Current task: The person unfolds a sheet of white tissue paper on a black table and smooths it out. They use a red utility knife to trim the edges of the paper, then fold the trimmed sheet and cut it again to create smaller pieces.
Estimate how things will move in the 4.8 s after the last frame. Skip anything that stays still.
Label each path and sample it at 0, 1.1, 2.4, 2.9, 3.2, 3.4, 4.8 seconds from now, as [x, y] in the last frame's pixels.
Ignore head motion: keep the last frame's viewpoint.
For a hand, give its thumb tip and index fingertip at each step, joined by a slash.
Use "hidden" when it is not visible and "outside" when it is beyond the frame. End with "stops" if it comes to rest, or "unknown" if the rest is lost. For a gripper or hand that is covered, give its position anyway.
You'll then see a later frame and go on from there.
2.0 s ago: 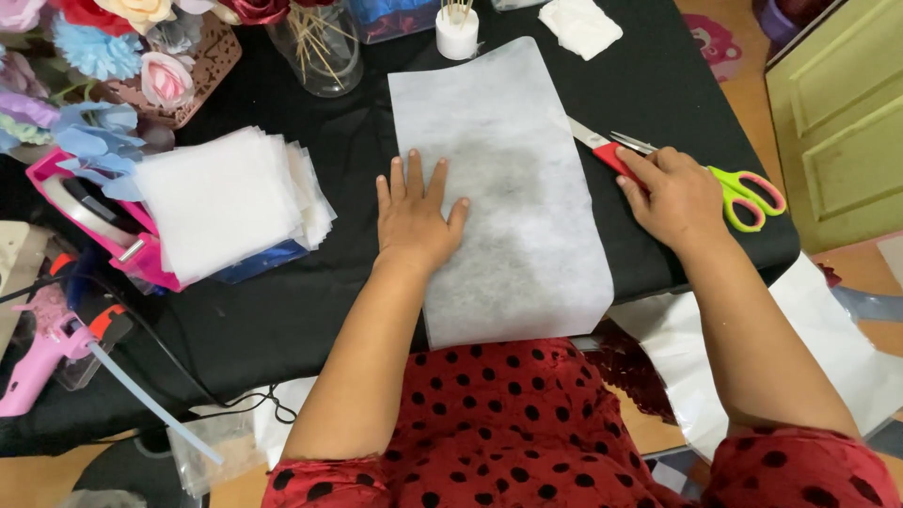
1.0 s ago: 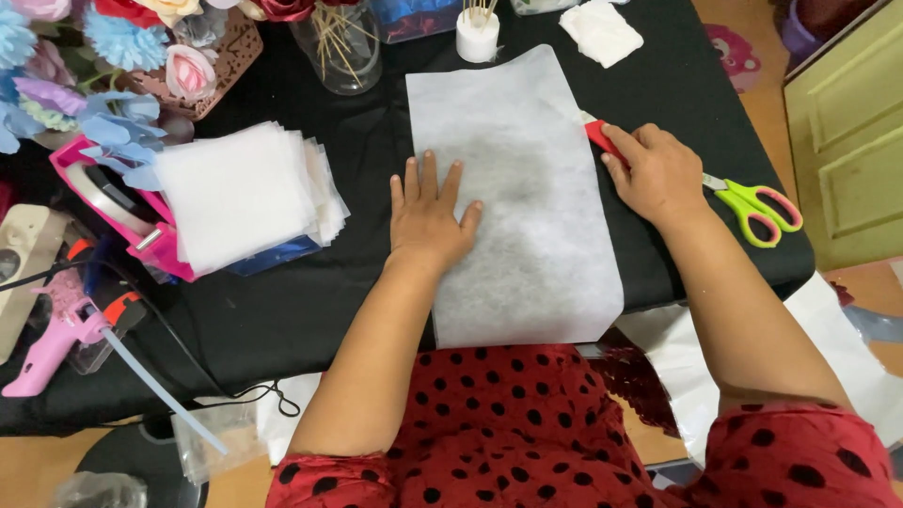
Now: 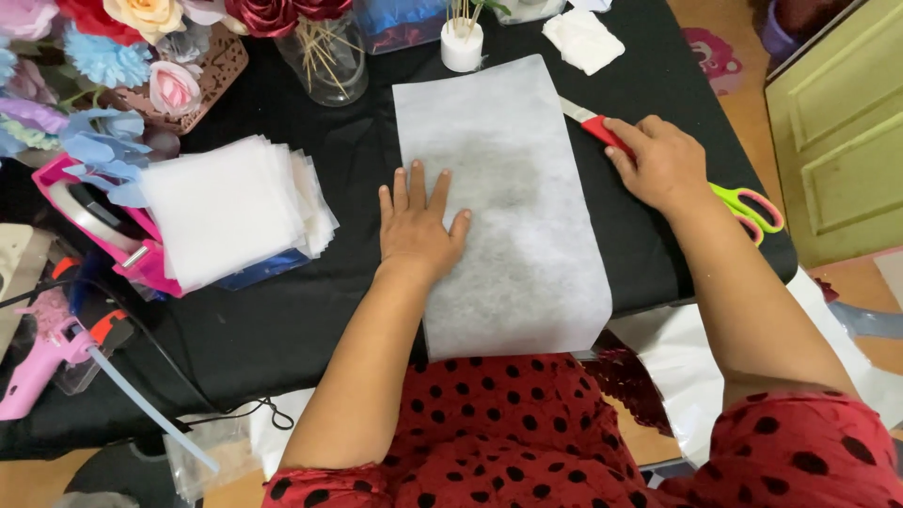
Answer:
red utility knife: [601, 130] [598, 110] [648, 127] stops
left hand: [467, 212]/[442, 178] [467, 213]/[442, 179] [467, 214]/[442, 180] [465, 214]/[440, 178] [457, 206]/[431, 167] [459, 202]/[432, 163] [459, 370]/[435, 344]
right hand: [612, 147]/[611, 125] [610, 126]/[606, 103] [621, 170]/[624, 121] [604, 445]/[629, 439] outside [629, 444]/[664, 457] [587, 339]/[618, 318]

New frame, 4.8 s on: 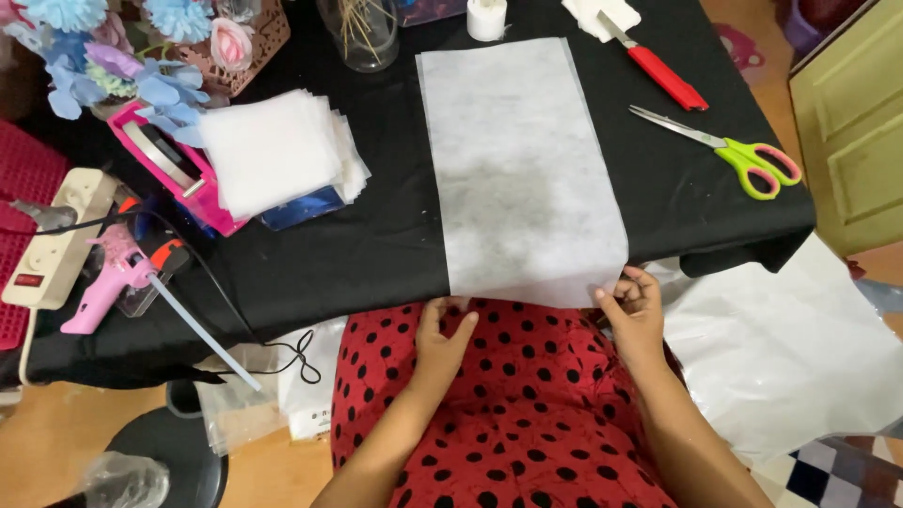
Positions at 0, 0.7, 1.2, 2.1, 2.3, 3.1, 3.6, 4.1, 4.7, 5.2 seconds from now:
white tissue paper sheet: [521, 174] [532, 208] [542, 217] [540, 277] [545, 277] [533, 208] [534, 203] [537, 201] [537, 200] [537, 193]
left hand: [473, 314]/[452, 292] [463, 326]/[463, 319] [477, 328]/[486, 332] [477, 348]/[488, 342] [491, 330]/[481, 307] [462, 207]/[441, 176] [457, 198]/[448, 185] stops
right hand: [598, 289]/[629, 268] [615, 316]/[607, 297] [620, 334]/[623, 311] [736, 357]/[715, 339] [700, 285]/[701, 275] [602, 163]/[614, 136] [597, 157]/[597, 145] [596, 157]/[598, 140] [604, 151]/[609, 126] [527, 270]/[510, 253]

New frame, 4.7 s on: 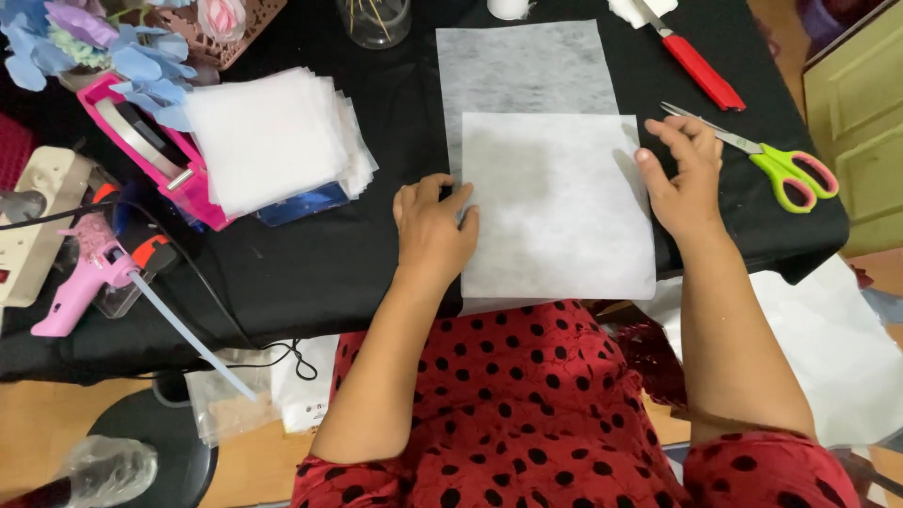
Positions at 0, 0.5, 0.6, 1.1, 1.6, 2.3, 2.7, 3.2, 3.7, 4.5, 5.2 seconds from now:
white tissue paper sheet: [556, 206] [559, 202] [562, 202] [580, 177] [543, 134] [545, 185] [546, 183] [544, 184] [559, 178] [562, 154] [549, 150]
left hand: [471, 209]/[466, 188] [471, 207]/[467, 188] [472, 205]/[468, 187] [396, 177]/[412, 148] [391, 182]/[412, 147] [445, 197]/[439, 162] [462, 199]/[455, 172] [468, 201]/[455, 176] [465, 197]/[456, 174] [464, 196]/[451, 166] [465, 198]/[450, 168]
right hand: [635, 160]/[642, 132] [549, 287]/[532, 268] [549, 286]/[532, 269] [656, 200]/[686, 114] [640, 141]/[663, 96] [562, 204]/[577, 159] [565, 207]/[583, 158] [581, 189]/[600, 138] [630, 162]/[664, 102] [638, 134]/[672, 93] [622, 133]/[651, 94]

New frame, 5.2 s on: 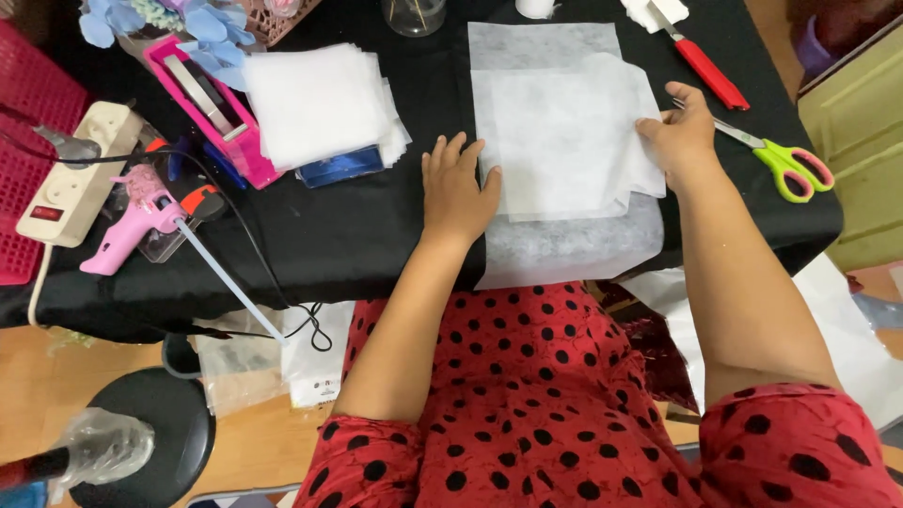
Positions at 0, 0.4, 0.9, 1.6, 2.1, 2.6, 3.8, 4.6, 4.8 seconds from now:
white tissue paper sheet: [570, 137] [591, 143] [597, 142] [624, 134] [560, 136] [557, 139] [555, 142] [561, 144] [563, 138]
left hand: [495, 169]/[481, 143] [503, 172]/[489, 146] [566, 218]/[558, 169] [529, 150]/[563, 129] [467, 198]/[496, 175] [506, 214]/[475, 177] [496, 210]/[471, 182] [511, 150]/[487, 117] [506, 151]/[491, 109]
right hand: [641, 122]/[668, 88] [659, 130]/[689, 94] [652, 156]/[689, 104] [672, 145]/[705, 96] [618, 157]/[641, 105] [569, 182]/[584, 145] [568, 196]/[579, 151] [560, 177]/[578, 130] [493, 148]/[499, 100]

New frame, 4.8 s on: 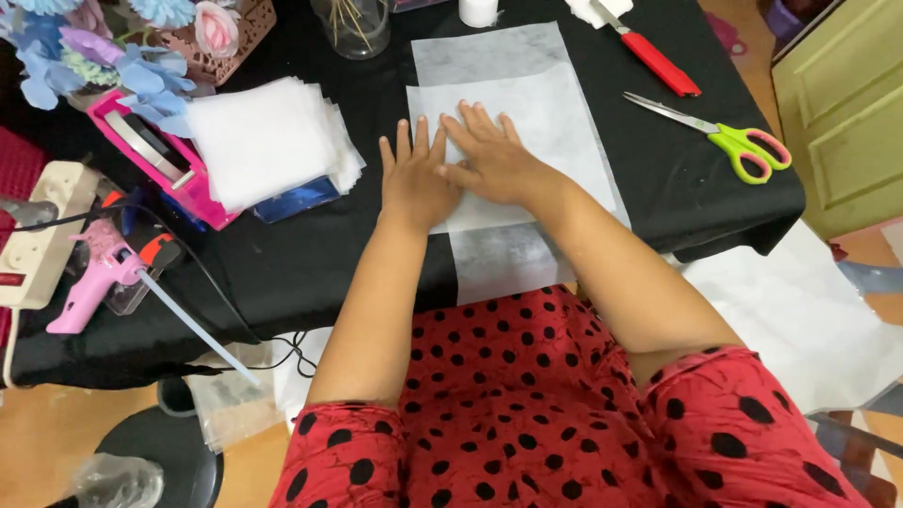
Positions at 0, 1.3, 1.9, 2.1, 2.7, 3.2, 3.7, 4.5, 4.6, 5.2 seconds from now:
red utility knife: [649, 54] [649, 54] [640, 61] [658, 81] [671, 302] [652, 277] [623, 237] [626, 239] [618, 231] [629, 221]
right hand: [443, 165]/[447, 116] [548, 121]/[571, 79] [650, 82]/[657, 61] [661, 109]/[673, 77] [678, 330]/[680, 305] [658, 305]/[659, 279] [625, 268]/[627, 239] [631, 265]/[631, 243] [622, 257]/[624, 234] [633, 240]/[631, 222]

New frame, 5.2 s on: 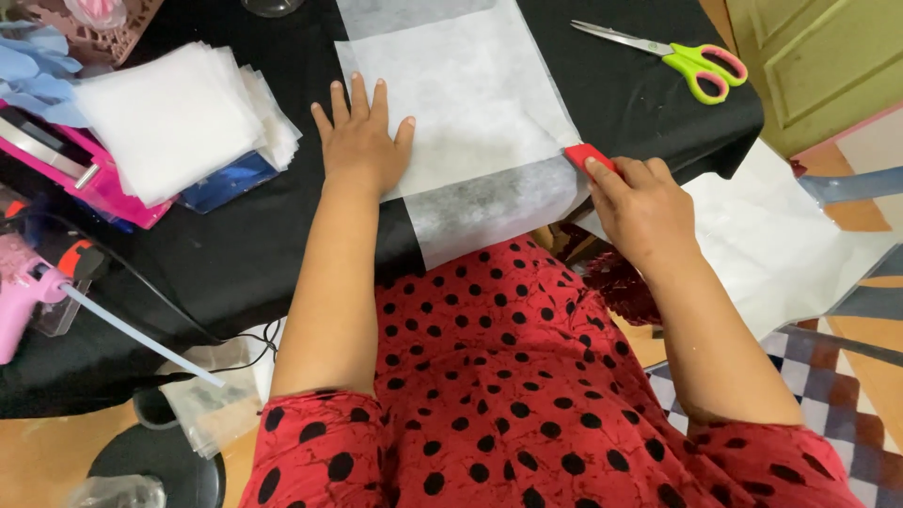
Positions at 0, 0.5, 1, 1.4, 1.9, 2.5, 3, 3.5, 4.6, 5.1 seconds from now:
red utility knife: [587, 159] [605, 150] [596, 128] [580, 116] [583, 135] [576, 114] [582, 115] [589, 119] [574, 92] [561, 86]
right hand: [594, 180]/[590, 161] [611, 173]/[607, 156] [604, 157]/[601, 140] [583, 139]/[579, 125] [589, 165]/[586, 146] [574, 139]/[574, 122] [583, 138]/[581, 125] [596, 140]/[593, 126] [577, 115]/[575, 101] [569, 108]/[565, 96]

